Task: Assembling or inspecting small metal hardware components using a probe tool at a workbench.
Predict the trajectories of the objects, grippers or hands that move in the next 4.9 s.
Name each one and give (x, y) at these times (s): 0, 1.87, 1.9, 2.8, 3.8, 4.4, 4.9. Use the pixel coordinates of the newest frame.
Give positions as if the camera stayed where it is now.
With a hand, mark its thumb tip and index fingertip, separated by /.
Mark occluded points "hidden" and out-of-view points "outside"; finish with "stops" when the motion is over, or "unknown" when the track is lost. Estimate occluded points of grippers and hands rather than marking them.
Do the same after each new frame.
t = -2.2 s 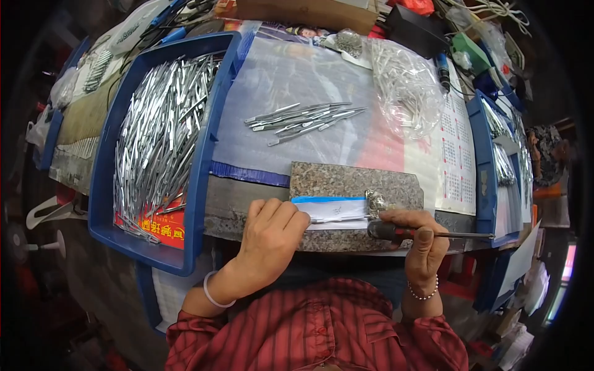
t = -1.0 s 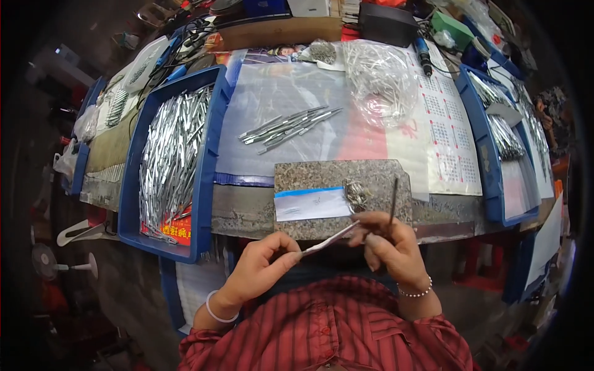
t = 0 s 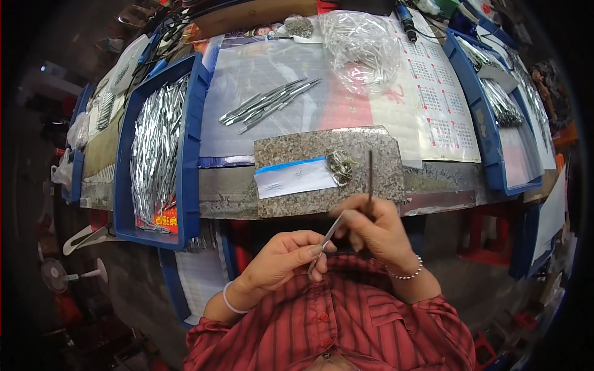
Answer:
screwdriver with dark handle: (369, 199) (438, 151) stops
slim silver metal tweezer piece: (327, 240) (311, 275) (312, 275) (317, 274) (322, 279) stops
left hand: (314, 248)/(329, 246) (308, 280)/(313, 277) (309, 281)/(314, 276) (313, 282)/(312, 279) (319, 285)/(316, 284) stops
right hand: (347, 211)/(340, 208) (321, 273)/(317, 269) (323, 273)/(318, 270) (315, 283)/(323, 272) (318, 288)/(329, 277) stops

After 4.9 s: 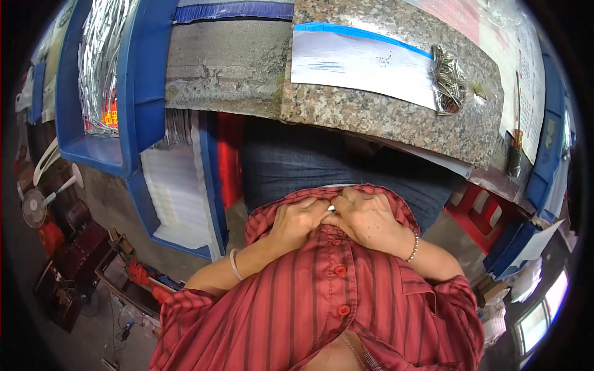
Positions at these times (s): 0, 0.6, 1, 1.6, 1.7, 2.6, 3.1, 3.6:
left hand: (323, 214)/(323, 210) (321, 213)/(323, 208) (324, 212)/(323, 208) (328, 215)/(328, 207) (327, 213)/(328, 205) (322, 210)/(327, 202) (322, 207)/(326, 201) (314, 206)/(324, 178)
right hand: (327, 222)/(342, 209) (326, 220)/(342, 210) (328, 220)/(343, 209) (330, 222)/(343, 211) (329, 219)/(343, 210) (329, 216)/(341, 205) (327, 211)/(343, 201) (353, 190)/(347, 190)

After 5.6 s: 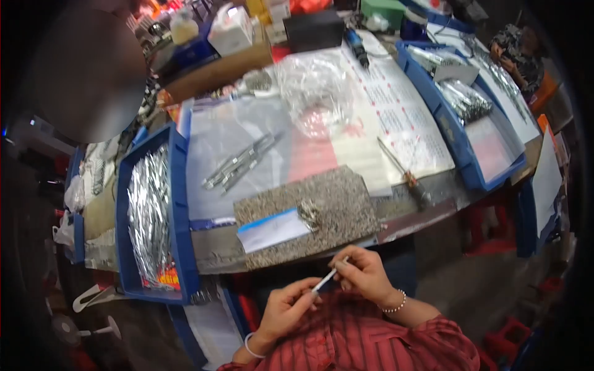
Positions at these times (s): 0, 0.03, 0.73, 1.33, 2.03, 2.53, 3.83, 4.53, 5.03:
slim silver metal tweezer piece: (325, 280) (325, 278) (330, 277) (328, 276) (328, 277) (342, 276) (322, 277) (330, 285) (333, 283)
left hand: (313, 294)/(320, 281) (313, 294)/(320, 281) (316, 288)/(325, 279) (318, 289)/(326, 279) (322, 291)/(329, 280) (324, 294)/(331, 280) (314, 291)/(320, 281) (325, 295)/(329, 288) (320, 299)/(320, 287)
right hand: (338, 265)/(333, 263) (337, 265)/(333, 263) (344, 262)/(335, 261) (339, 258)/(329, 258) (340, 260)/(331, 260) (359, 257)/(352, 261) (333, 259)/(331, 263) (342, 269)/(337, 271) (350, 266)/(343, 267)

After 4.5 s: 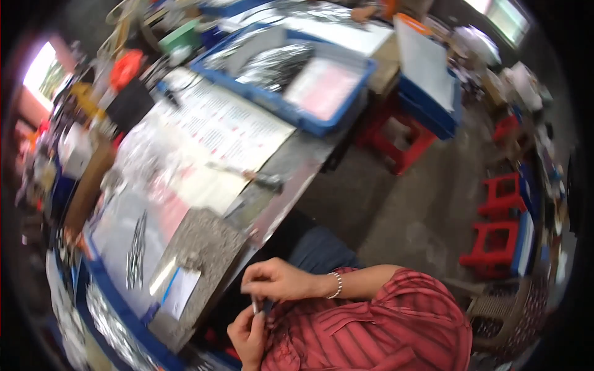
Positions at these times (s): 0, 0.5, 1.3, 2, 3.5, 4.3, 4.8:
screwdriver with dark handle: (246, 173) (246, 173) (246, 173) (246, 173) (251, 165) (264, 251) (267, 252)
slim silver metal tweezer piece: (254, 304) (254, 302) (255, 296) (254, 291) (263, 288) stops
left hand: (261, 313)/(262, 305) (258, 319)/(247, 311) (253, 312)/(261, 305) (252, 308)/(257, 298) (259, 309)/(269, 305) (258, 305)/(275, 301) (268, 310)/(274, 298)
right hand: (246, 288)/(247, 291) (254, 281)/(251, 285) (250, 272)/(250, 279) (250, 272)/(248, 280) (265, 169)/(253, 158) (256, 267)/(256, 268) (258, 271)/(260, 269)

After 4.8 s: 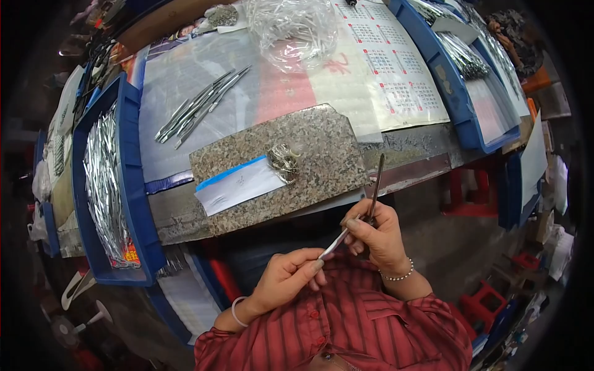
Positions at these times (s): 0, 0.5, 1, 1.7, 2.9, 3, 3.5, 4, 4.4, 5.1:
screwdriver with dark handle: (372, 210) (372, 216) (362, 224) (351, 221) (365, 235) (366, 228) (356, 226) (344, 224) (340, 213) (371, 109)
slim silver metal tweezer piece: (335, 243) (324, 243) (314, 249) (318, 255) (326, 254) (325, 255) (320, 256) (308, 258) (282, 265) (287, 260)
left hand: (319, 265)/(330, 254) (303, 257)/(302, 243) (288, 263)/(292, 249) (302, 268)/(317, 266) (310, 269)/(313, 259) (308, 269)/(310, 259) (303, 267)/(314, 267) (294, 272)/(303, 260) (258, 267)/(262, 258) (285, 249)/(298, 244)
right hand: (349, 222)/(349, 221) (349, 227)/(344, 223) (336, 238)/(334, 233) (328, 231)/(329, 232) (343, 242)/(336, 240) (342, 240)/(334, 239) (332, 238)/(332, 240) (322, 239)/(324, 242) (325, 232)/(328, 219) (444, 58)/(445, 53)

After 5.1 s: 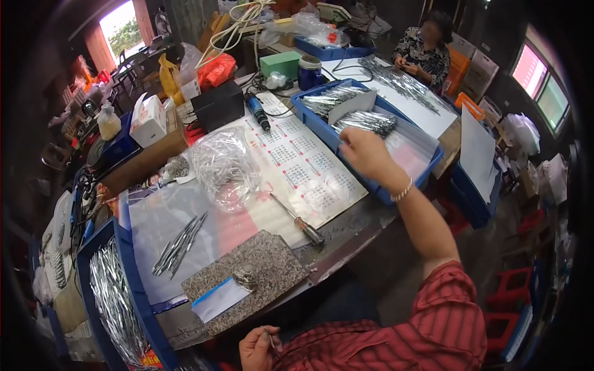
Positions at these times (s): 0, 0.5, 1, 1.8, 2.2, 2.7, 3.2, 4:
slim silver metal tweezer piece: (271, 341) hidden hidden hidden hidden (279, 332) (273, 327) (286, 330)
small silver metal part: hidden hidden hidden hidden hidden (301, 320) (290, 328) (289, 324)
left hand: (266, 334)/(276, 329) (275, 332)/(277, 322) (279, 330)/(282, 319) (281, 329)/(285, 318) (288, 325)/(293, 315) (281, 337)/(282, 329) (272, 336)/(274, 327) (286, 335)/(282, 332)
right hand: (342, 148)/(342, 143) (331, 122)/(331, 121) (333, 126)/(333, 120) (334, 155)/(334, 153) (339, 278)/(340, 274) (306, 324)/(305, 319) (290, 328)/(280, 326) (285, 331)/(285, 324)

